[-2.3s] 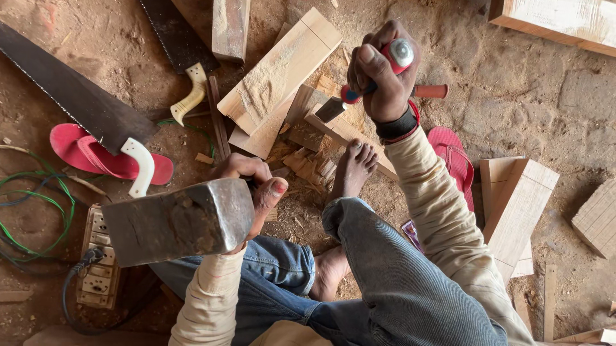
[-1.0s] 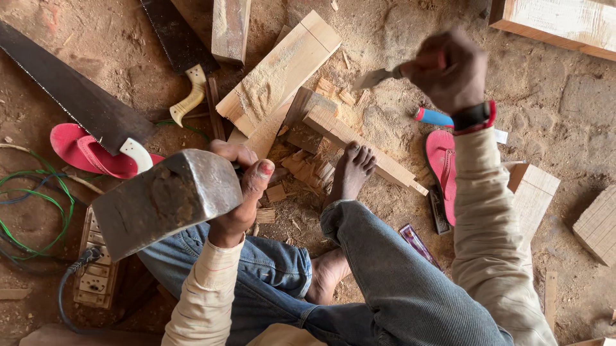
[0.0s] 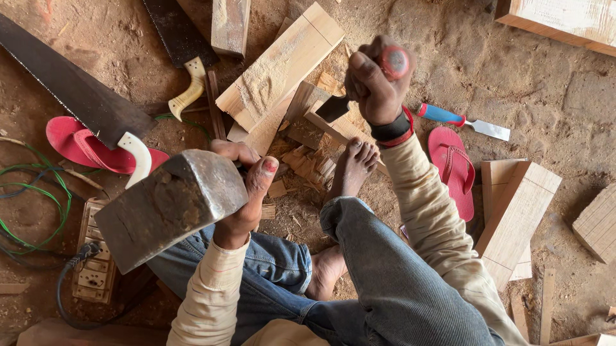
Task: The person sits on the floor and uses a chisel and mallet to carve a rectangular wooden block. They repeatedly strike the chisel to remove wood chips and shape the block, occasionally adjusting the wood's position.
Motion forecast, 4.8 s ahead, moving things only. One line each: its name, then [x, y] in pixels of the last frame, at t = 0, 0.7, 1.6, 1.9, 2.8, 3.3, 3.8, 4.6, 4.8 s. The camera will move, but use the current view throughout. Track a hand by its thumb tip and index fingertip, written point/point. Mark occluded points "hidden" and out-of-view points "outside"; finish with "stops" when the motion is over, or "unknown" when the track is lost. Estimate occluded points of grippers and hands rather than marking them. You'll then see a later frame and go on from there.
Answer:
steel adze-style hammer with dark handle: [173, 209] [10, 205] [285, 64] outside [310, 95] [210, 58] outside [300, 97] [276, 79]
red-handled chisel: [368, 82] [342, 88] [344, 101] [335, 89] [331, 95] [329, 99] [330, 102] [333, 112] [332, 106]
left hand: [270, 162]/[251, 162] [202, 182]/[176, 115] [290, 116]/[280, 98] [263, 56]/[241, 77] [291, 121]/[291, 115] [299, 100]/[278, 95] [287, 91]/[275, 94] [296, 121]/[296, 111] [302, 132]/[284, 118]
right hand: [356, 56]/[366, 70] [335, 93]/[332, 82] [307, 107]/[326, 85] [311, 99]/[321, 94] [316, 106]/[317, 79] [305, 107]/[312, 98] [307, 112]/[313, 100] [315, 109]/[321, 66] [311, 114]/[308, 81]

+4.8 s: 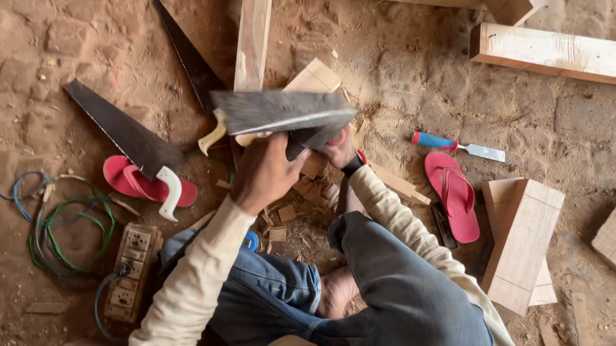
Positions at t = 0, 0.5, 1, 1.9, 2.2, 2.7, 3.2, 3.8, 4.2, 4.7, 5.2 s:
steel adze-style hammer with dark handle: [284, 113] [295, 121] [309, 126] [212, 181] [194, 187] [206, 187] [202, 184] [292, 85] [280, 23] [302, 21] [276, 53]
red-handled chisel: [335, 137] [335, 137] [341, 141] [361, 108] [351, 103] [342, 98] [339, 100] [338, 116] stops
left hand: [306, 153]/[291, 143] [303, 154]/[295, 141] [303, 155]/[299, 145] [279, 163]/[279, 152] [263, 160]/[253, 153] [274, 164]/[271, 156] [270, 166]/[266, 163] [298, 116]/[290, 103] [297, 67]/[290, 64] [304, 88]/[295, 91] [300, 112]/[287, 95]
right hand: [319, 145]/[315, 119] [318, 143]/[317, 122] [316, 139]/[316, 116] [355, 91]/[366, 90] [346, 74]/[358, 80] [331, 74]/[343, 79] [329, 85]/[337, 87] [329, 105]/[330, 92] [310, 115]/[322, 86] [312, 115]/[315, 94] [320, 119]/[327, 94]

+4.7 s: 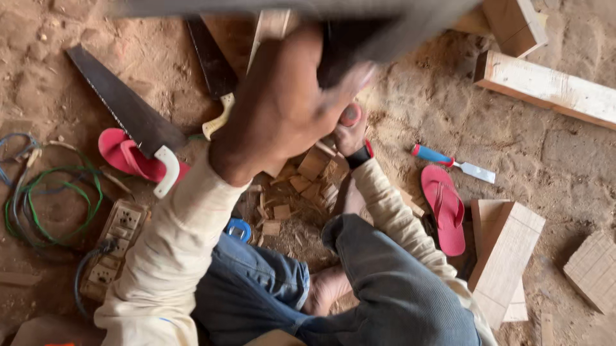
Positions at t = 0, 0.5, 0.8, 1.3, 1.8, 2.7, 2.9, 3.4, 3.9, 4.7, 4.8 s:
steel adze-style hammer with dark handle: [351, 24] [316, 51] [324, 69] [154, 56] [306, 81] [256, 183] [247, 177] [236, 195] [251, 175] [327, 110] [320, 92]
red-handled chisel: [348, 115] [348, 119] [348, 117] [352, 125] [359, 123] [374, 118] [373, 119] [361, 117] [362, 115] hidden hidden
left hand: [342, 88]/[330, 90] [329, 111]/[319, 93] [321, 106]/[319, 100] [343, 75]/[337, 50] [336, 140]/[331, 143] [308, 171]/[302, 164] [302, 166]/[301, 157] [298, 160]/[297, 149] [316, 180]/[306, 145] [356, 141]/[362, 115] [361, 135]/[368, 115]
right hand: [326, 116]/[331, 95] [332, 120]/[343, 98] [325, 119]/[327, 106] [325, 117]/[326, 112] [324, 117]/[326, 99] [382, 90]/[389, 95] [378, 94]/[386, 101] [356, 96]/[362, 101] [356, 95]/[362, 98] [344, 116]/[347, 104] [342, 118]/[345, 105]

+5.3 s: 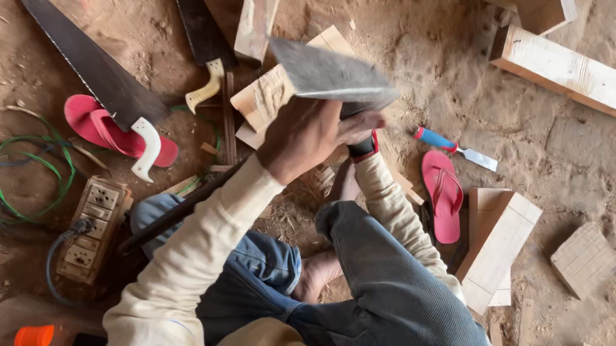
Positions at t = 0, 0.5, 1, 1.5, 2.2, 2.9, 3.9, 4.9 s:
steel adze-style hammer with dark handle: [332, 77] [318, 85] [332, 109] [328, 99] [304, 108] [205, 165] [190, 147] [170, 115]
red-handled chisel: hidden hidden hidden hidden hidden [369, 122] [359, 89] [349, 97]
left hand: [370, 127]/[363, 82] [360, 116]/[345, 80] [355, 123]/[349, 103] [348, 123]/[340, 115] [340, 144]/[347, 118] [271, 169]/[269, 132] [272, 149]/[244, 99] [286, 128]/[270, 94]
right hand: [342, 98]/[344, 78] [339, 101]/[338, 77] [336, 103]/[332, 75] [335, 113]/[325, 78] [315, 138]/[315, 122] [323, 127]/[335, 123] [351, 64]/[357, 67] [321, 93]/[335, 99]

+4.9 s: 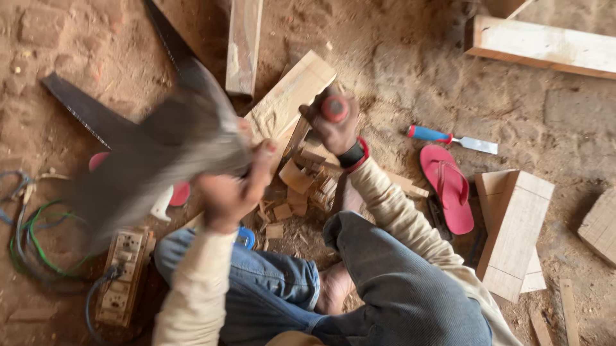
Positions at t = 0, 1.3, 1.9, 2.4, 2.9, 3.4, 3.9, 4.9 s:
steel adze-style hammer with dark handle: [164, 154] [160, 32] [245, 90] [280, 121] [148, 112] [180, 40] [272, 122] [216, 173]
red-handled chisel: [329, 110] [317, 124] [320, 127] [327, 134] [320, 131] [323, 134] [323, 140] [343, 108]
left hand: [268, 147]/[248, 120] [257, 121]/[233, 91] [293, 162]/[278, 149] [290, 162]/[281, 150] [248, 120]/[246, 103] [275, 128]/[259, 110] [298, 171]/[288, 160] [289, 156]/[289, 159]
right hand: [302, 111]/[317, 114] [303, 137]/[309, 129] [304, 139]/[306, 126] [300, 141]/[303, 116] [304, 137]/[311, 132] [304, 139]/[311, 135] [300, 146]/[305, 125] [351, 77]/[358, 85]

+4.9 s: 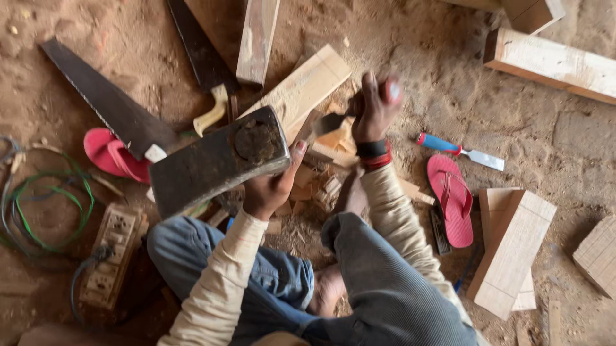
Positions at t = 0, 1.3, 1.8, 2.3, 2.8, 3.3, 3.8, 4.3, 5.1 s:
steel adze-style hammer with dark handle: [221, 161] [197, 187] [160, 78] [259, 45] [308, 97] [313, 113] outside [311, 43] [291, 102]
red-handled chisel: [358, 108] [350, 109] [353, 116] [345, 119] [346, 130] [342, 133] [336, 130] [336, 134] [336, 138]
left hand: [299, 152]/[298, 155] [279, 155]/[269, 168] [297, 144]/[285, 137] [307, 138]/[288, 110] [312, 154]/[307, 131] [297, 135]/[296, 109] [294, 106]/[279, 70] [325, 135]/[322, 107] [315, 138]/[309, 133]
right hand: [370, 76]/[376, 86] [335, 87]/[344, 97] [331, 111]/[340, 112] [326, 122]/[330, 114] [329, 132]/[336, 111] [323, 135]/[324, 119] [316, 135]/[320, 128] [315, 140]/[319, 128] [316, 156]/[315, 133]

